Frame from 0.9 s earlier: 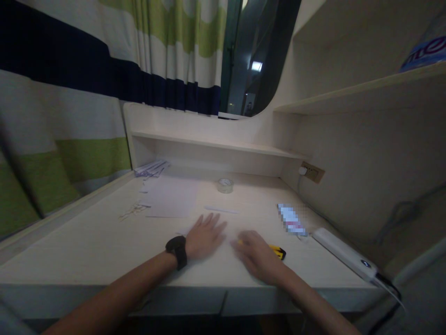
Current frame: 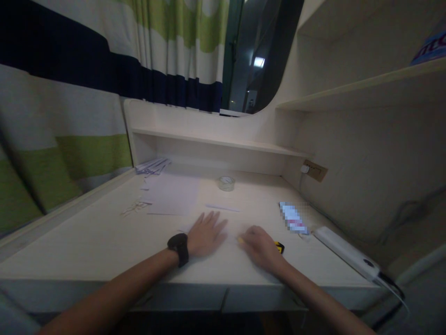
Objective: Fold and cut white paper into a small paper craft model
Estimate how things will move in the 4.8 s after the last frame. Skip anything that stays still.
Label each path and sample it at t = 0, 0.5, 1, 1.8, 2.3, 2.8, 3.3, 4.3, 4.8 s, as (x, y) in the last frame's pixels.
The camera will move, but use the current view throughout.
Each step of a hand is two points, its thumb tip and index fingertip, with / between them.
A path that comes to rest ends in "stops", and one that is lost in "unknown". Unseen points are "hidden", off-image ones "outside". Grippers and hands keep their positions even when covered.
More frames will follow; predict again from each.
folded white paper: hidden hidden hidden (220, 236) (220, 229) (219, 221) (219, 215) (228, 227) (224, 232)
right hand: (241, 243)/(240, 242) (242, 243)/(239, 242) (244, 245)/(240, 243) (252, 254)/(248, 250) (252, 255)/(249, 251) (252, 255)/(249, 250) (258, 241)/(251, 235) (244, 236)/(242, 237) (239, 238)/(239, 239)

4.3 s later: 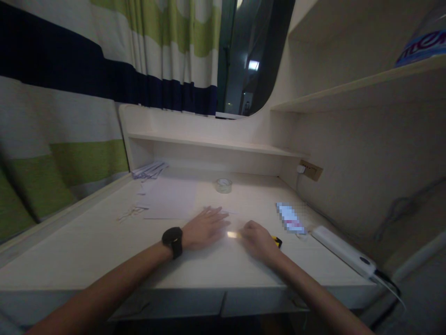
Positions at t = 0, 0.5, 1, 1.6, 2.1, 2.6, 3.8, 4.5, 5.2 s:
yellow utility knife: (256, 237) (251, 240) (248, 242) (250, 243) (248, 243) (249, 242) (251, 243) (258, 246) (263, 233)
folded white paper: (224, 230) (222, 235) (221, 235) (220, 236) (218, 238) (219, 237) hidden (219, 234) (216, 234)
left hand: (224, 236)/(231, 227) (224, 239)/(225, 223) (224, 238)/(223, 222) (223, 237)/(224, 222) (215, 230)/(219, 219) (215, 231)/(219, 220) unknown
right hand: (241, 238)/(239, 239) (237, 241)/(236, 241) (237, 242)/(235, 243) (234, 245)/(228, 240) (234, 248)/(228, 245) (235, 242)/(232, 243) (241, 247)/(237, 247) (251, 250)/(248, 251) (255, 233)/(254, 233)

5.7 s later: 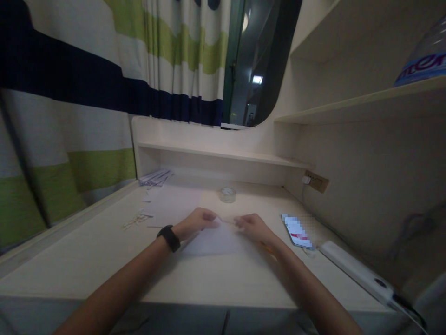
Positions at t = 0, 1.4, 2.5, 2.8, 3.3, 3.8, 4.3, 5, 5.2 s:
folded white paper: (217, 238) (218, 225) (222, 218) (223, 213) (223, 210) (223, 224) (222, 223) (215, 240) (212, 244)
left hand: (221, 226)/(220, 226) (209, 217)/(210, 218) (205, 228)/(212, 215) (211, 216)/(210, 220) (212, 216)/(213, 215) (216, 228)/(213, 224) (213, 231)/(214, 217) (207, 242)/(211, 229) (207, 236)/(209, 227)
right hand: (237, 220)/(236, 228) (237, 219)/(235, 215) (239, 221)/(236, 216) (238, 217)/(238, 220) (237, 218)/(242, 216) (232, 224)/(238, 223) (232, 230)/(234, 217) (223, 267)/(219, 242) (223, 271)/(219, 245)

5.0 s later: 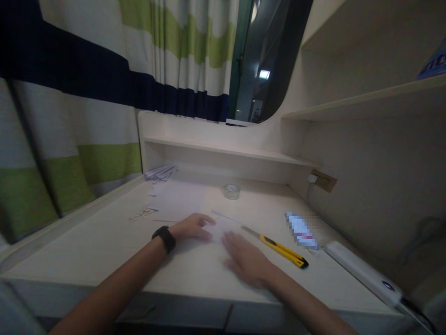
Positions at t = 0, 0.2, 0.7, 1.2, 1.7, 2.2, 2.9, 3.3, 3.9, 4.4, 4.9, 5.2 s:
yellow utility knife: (277, 248) (277, 248) (277, 248) (277, 248) (277, 248) (277, 248) (277, 248) (276, 245) (270, 249) (263, 249) stops
folded white paper: (219, 235) (216, 239) (221, 240) (222, 240) (221, 241) (221, 242) (232, 241) stops
left hand: (212, 237)/(215, 224) (211, 231)/(213, 222) (218, 252)/(224, 234) (211, 254)/(222, 246) (197, 259)/(208, 246) (190, 258)/(201, 245) (234, 256)/(237, 227) (235, 258)/(238, 231) (233, 257)/(237, 230) (234, 251)/(235, 237) (230, 244)/(235, 234) (233, 248)/(237, 236)
right hand: (227, 262)/(223, 238) (226, 266)/(223, 240) (230, 268)/(225, 241) (236, 269)/(229, 245) (244, 266)/(236, 247) (252, 266)/(243, 251) (253, 266)/(244, 251) (271, 244)/(268, 236) (267, 249)/(258, 243) (260, 250)/(253, 244) (262, 253)/(254, 249) (261, 254)/(253, 250)

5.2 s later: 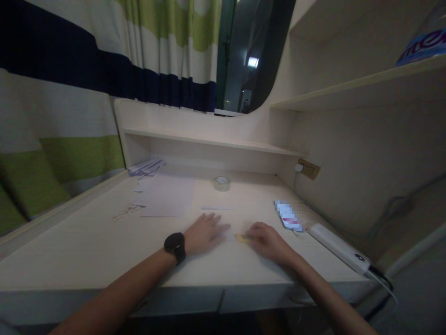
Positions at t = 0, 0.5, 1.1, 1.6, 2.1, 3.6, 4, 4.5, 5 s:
yellow utility knife: (251, 239) (258, 240) (258, 240) (257, 240) (255, 239) (260, 244) (262, 244) (263, 244) (261, 238)
folded white paper: (223, 234) (223, 234) (223, 235) (221, 236) hidden hidden (217, 235) (213, 232) (208, 220)
right hand: (251, 241)/(244, 237) (245, 242)/(236, 236) (241, 251)/(233, 243) (242, 248)/(233, 238) (242, 241)/(237, 238) (251, 247)/(244, 245) (253, 247)/(247, 245) (253, 247)/(247, 245) (255, 240)/(247, 235)

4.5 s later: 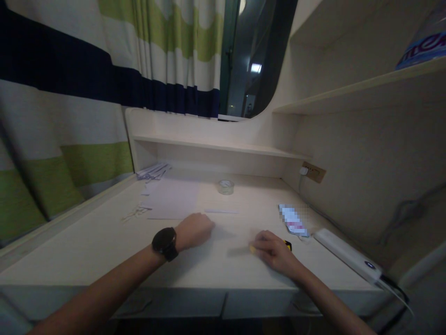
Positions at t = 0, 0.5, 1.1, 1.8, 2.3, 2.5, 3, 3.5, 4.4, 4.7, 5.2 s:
yellow utility knife: (265, 248) (263, 242) (255, 235) (251, 235) (249, 239) (249, 239) (252, 243) (251, 243) (248, 246) (247, 245) (252, 246)
folded white paper: (215, 234) (211, 223) (211, 226) (215, 244) (214, 239) (217, 239) stops
left hand: (210, 229)/(208, 236) (208, 215)/(207, 218) (206, 217)/(204, 221) (212, 260)/(216, 232) (215, 244)/(213, 229) (220, 244)/(227, 230) (219, 239)/(224, 226) (221, 243)/(224, 227) (220, 232)/(218, 231) stops
right hand: (255, 251)/(249, 249) (257, 244)/(250, 239) (249, 235)/(243, 230) (239, 234)/(238, 237) (235, 239)/(236, 242) (235, 239)/(236, 242) (240, 244)/(237, 244) (240, 245)/(235, 243) (237, 248)/(232, 246) (236, 247)/(232, 245) (237, 249)/(227, 243)

